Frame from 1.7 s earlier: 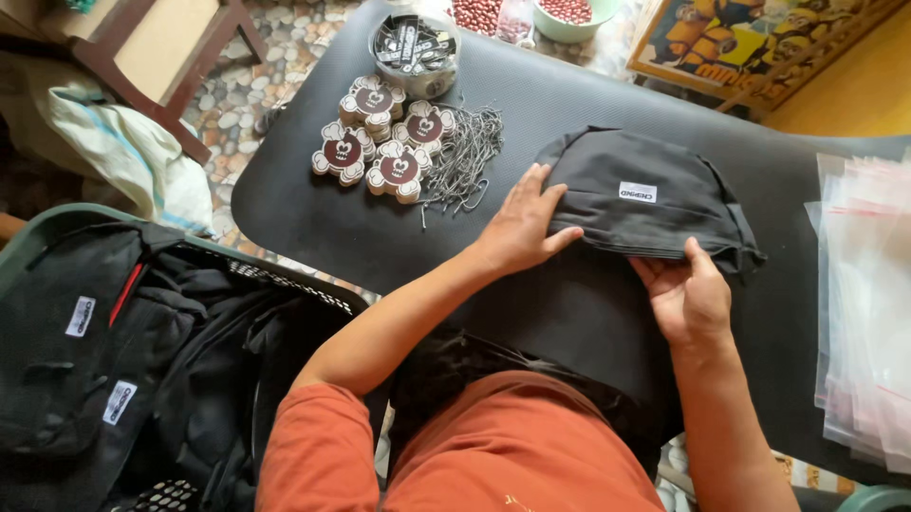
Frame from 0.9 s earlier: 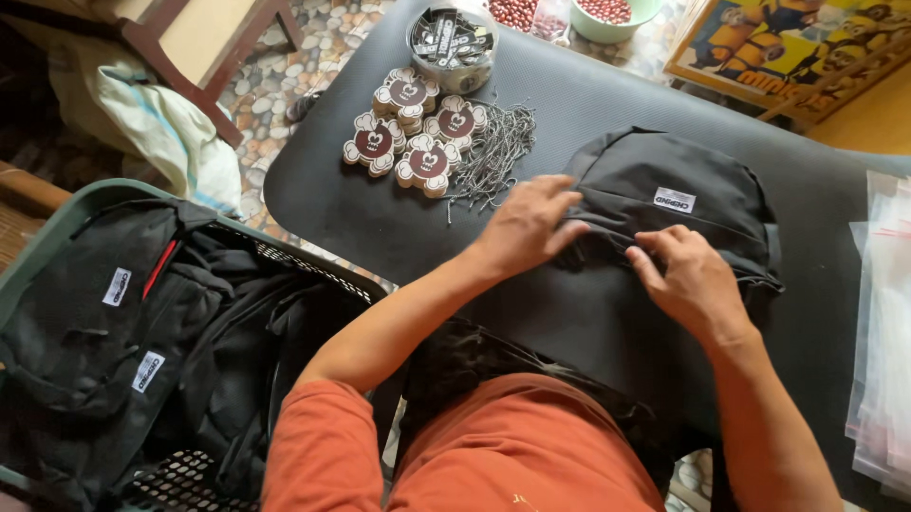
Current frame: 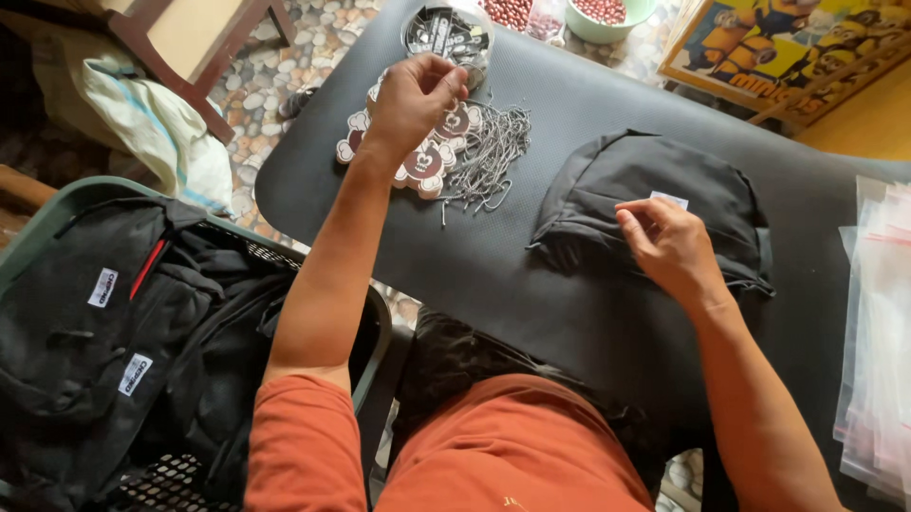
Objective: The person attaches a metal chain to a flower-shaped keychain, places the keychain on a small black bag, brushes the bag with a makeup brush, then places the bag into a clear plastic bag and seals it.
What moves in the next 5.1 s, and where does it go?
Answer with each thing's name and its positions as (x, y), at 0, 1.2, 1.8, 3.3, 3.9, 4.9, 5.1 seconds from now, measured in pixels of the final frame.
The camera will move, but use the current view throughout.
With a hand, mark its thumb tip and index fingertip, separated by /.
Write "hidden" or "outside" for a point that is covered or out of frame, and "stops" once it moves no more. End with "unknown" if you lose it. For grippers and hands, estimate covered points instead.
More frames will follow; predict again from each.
thin metal ball chain: (467, 82) hidden (596, 201) (608, 192) (624, 189) (606, 199) (604, 200)
left hand: (466, 75)/(463, 80) (554, 246)/(545, 226) (576, 231)/(564, 222) (597, 201)/(597, 199) (599, 196)/(599, 193) stops
right hand: (621, 218)/(618, 214) (704, 205)/(698, 184) (586, 224)/(590, 217) (602, 209)/(604, 200) (637, 188)/(642, 172) (619, 201)/(623, 196) (614, 203)/(619, 198)

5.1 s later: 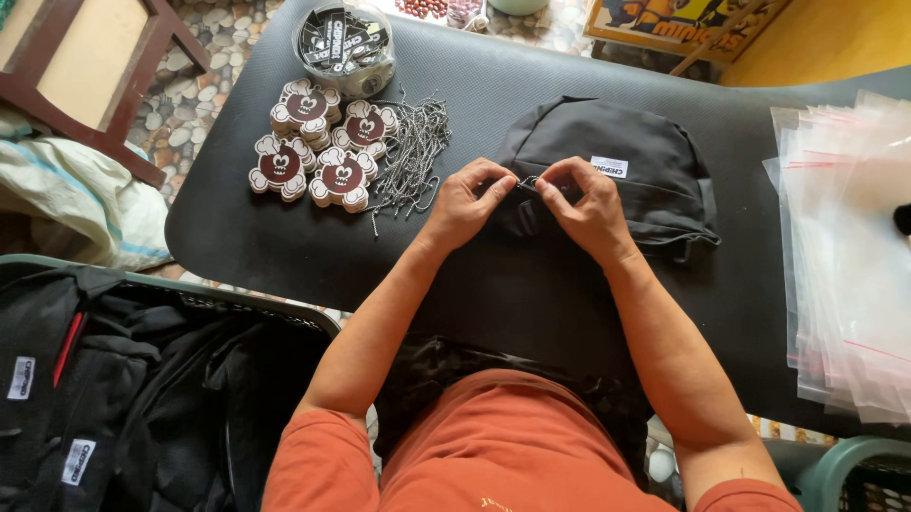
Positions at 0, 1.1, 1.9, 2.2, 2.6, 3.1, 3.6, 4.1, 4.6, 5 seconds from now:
thin metal ball chain: (528, 182) (521, 187) (516, 190) (527, 192) (541, 194) (536, 191) (534, 196) (540, 188) (522, 209) (523, 206)
left hand: (514, 180)/(518, 179) (518, 182)/(518, 179) (514, 182)/(512, 181) (516, 179)/(515, 178) (517, 182)/(515, 181) (530, 209)/(531, 194) (527, 204)/(528, 200) (527, 198)/(526, 194) (476, 181)/(463, 162) (378, 182)/(322, 165)
right hand: (539, 183)/(542, 177) (532, 191)/(529, 179) (512, 195)/(515, 183) (514, 185)/(520, 193) (526, 187)/(533, 189) (549, 176)/(552, 180) (536, 207)/(525, 185) (560, 172)/(552, 163) (551, 181)/(547, 173) (548, 184)/(544, 176)

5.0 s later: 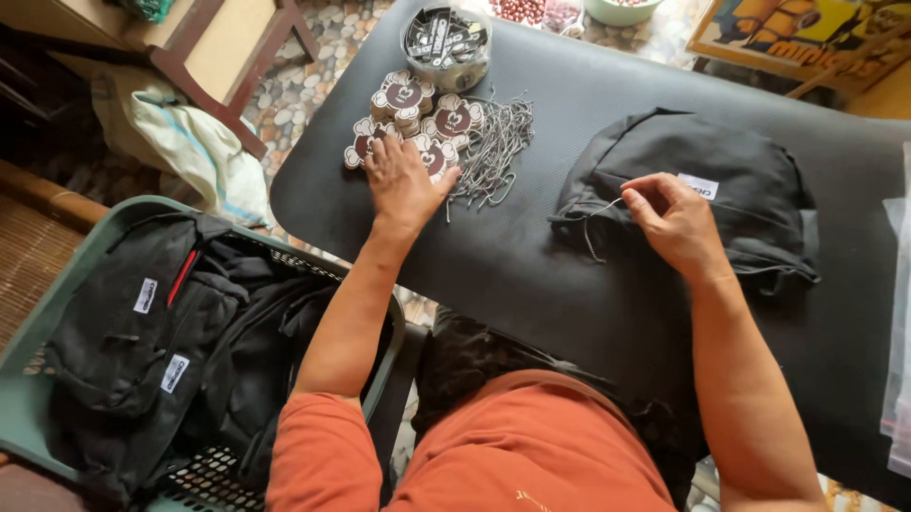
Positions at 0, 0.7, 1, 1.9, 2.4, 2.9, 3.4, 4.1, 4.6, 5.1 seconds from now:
brown and white flower-shaped keychain: (430, 156) (512, 155) (593, 160) (606, 158) (623, 161) stops
left hand: (458, 173)/(411, 151) (525, 180)/(511, 111) (599, 190)/(603, 121) (600, 161)/(611, 156) (607, 175)/(624, 164) stops
right hand: (628, 194)/(625, 186) (632, 189)/(629, 184) (642, 187)/(634, 180) (635, 176)/(634, 174) stops

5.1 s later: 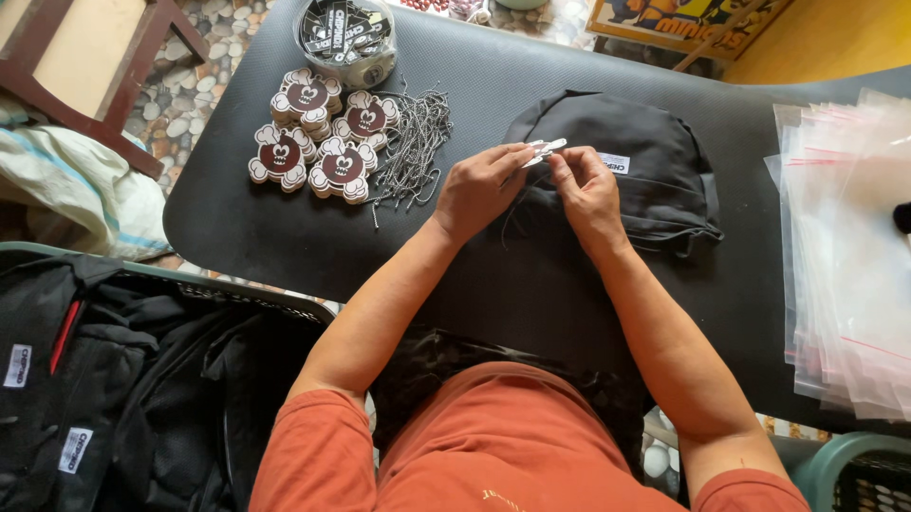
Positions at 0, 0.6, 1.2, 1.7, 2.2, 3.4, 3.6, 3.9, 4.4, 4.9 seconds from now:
thin metal ball chain: (512, 208) (509, 211) hidden hidden (516, 204) (538, 151) (526, 143) (532, 146) (560, 153) (557, 155)
brown and white flower-shaped keychain: (537, 151) (537, 150) (540, 156) (532, 159) (528, 162) (537, 178) (524, 188) (529, 184) (529, 165) (532, 166)
left hand: (527, 163)/(537, 154) (527, 162)/(538, 154) (535, 170)/(544, 164) (529, 168)/(536, 164) (515, 219)/(478, 216) (546, 162)/(549, 134) (544, 162)/(536, 135) (545, 166)/(541, 137) (550, 176)/(549, 163) (548, 173)/(546, 164)
right hand: (553, 155)/(554, 160) (549, 156)/(549, 159) (556, 157)/(555, 176) (559, 165)/(564, 178) (559, 163)/(566, 177) (548, 169)/(555, 154) (537, 174)/(539, 149) (545, 165)/(548, 153) (562, 151)/(564, 136) (556, 162)/(567, 141)

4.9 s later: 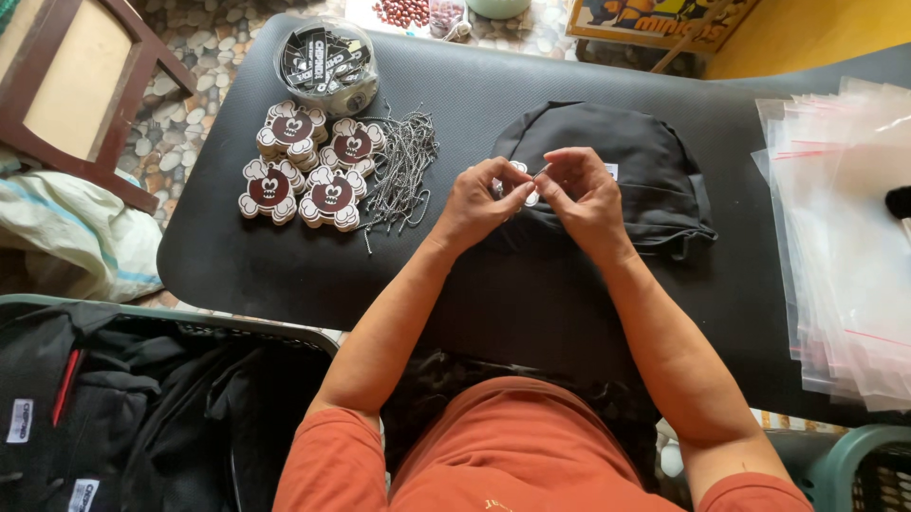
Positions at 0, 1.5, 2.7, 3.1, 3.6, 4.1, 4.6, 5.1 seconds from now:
thin metal ball chain: (542, 171) (537, 174) (535, 199) (534, 178) (532, 177) (527, 178) stops
right hand: (541, 178)/(551, 156) (550, 173)/(549, 155) (549, 202)/(541, 195) (558, 189)/(544, 175) (536, 190)/(528, 169) (532, 188)/(523, 172) (531, 188)/(531, 168) (534, 185)/(526, 178)

